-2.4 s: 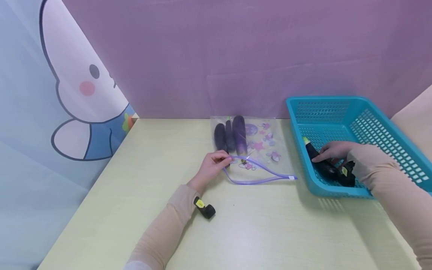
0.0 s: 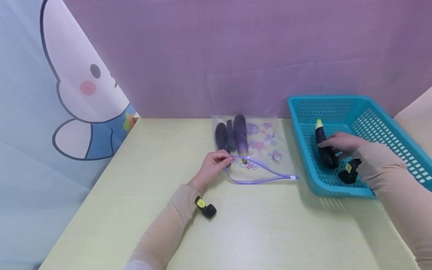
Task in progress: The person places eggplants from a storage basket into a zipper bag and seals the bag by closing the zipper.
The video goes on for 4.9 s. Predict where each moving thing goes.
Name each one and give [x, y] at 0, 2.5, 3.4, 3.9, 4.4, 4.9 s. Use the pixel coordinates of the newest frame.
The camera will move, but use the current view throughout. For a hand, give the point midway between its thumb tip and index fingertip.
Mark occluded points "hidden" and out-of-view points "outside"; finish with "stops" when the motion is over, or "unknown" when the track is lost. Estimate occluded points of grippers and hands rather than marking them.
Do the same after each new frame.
dark eggplant with bright green stem: [324, 146] hidden [318, 124] [313, 122] [297, 127] [283, 137]

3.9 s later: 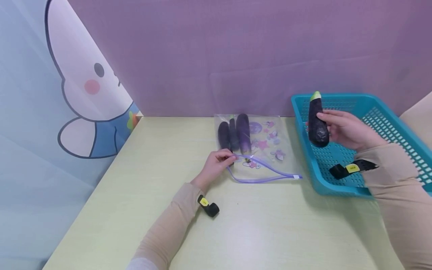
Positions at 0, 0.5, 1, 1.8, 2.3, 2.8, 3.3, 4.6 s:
dark eggplant with bright green stem: [317, 121] [301, 126] [287, 136] [257, 160] [250, 181] [254, 185] [254, 185] [246, 163]
right hand: [317, 113] [302, 117] [286, 125] [253, 152] [243, 173] [246, 177] [247, 178] [244, 155]

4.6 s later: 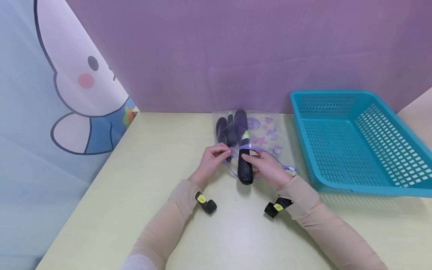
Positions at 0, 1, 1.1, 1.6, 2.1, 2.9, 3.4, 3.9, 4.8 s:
dark eggplant with bright green stem: [245, 160] [252, 146] [252, 146] [254, 144] [256, 143] [256, 140] stops
right hand: [243, 152] [252, 138] [252, 138] [250, 137] [252, 139] [258, 131] [254, 126] [256, 136] [257, 139]

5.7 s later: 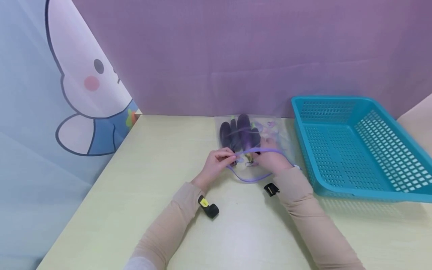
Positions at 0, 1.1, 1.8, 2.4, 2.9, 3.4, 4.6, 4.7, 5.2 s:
dark eggplant with bright green stem: [255, 140] [260, 143] [260, 143] [260, 143] [263, 145] [262, 141] stops
left hand: [235, 157] [233, 160] [232, 175] [228, 177] [226, 160] [220, 151] [258, 151] [265, 151] [282, 157]
right hand: [254, 147] [252, 173] [263, 170] [269, 165] [279, 163] [291, 162] stops

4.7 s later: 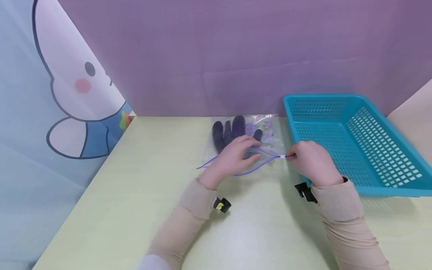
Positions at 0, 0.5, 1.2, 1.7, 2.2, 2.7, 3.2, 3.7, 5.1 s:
left hand: [259, 150] [276, 156] [281, 160] [281, 161] [281, 162] [278, 161] [276, 161] [273, 161] [262, 163]

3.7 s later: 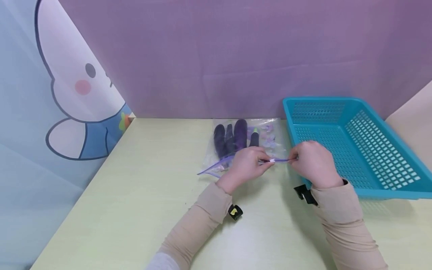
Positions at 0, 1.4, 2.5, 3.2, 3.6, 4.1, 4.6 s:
left hand: [273, 163] [262, 165] [258, 165] [261, 167] [260, 168] stops
right hand: [290, 161] [292, 162] [287, 162] [273, 166] [275, 166] stops

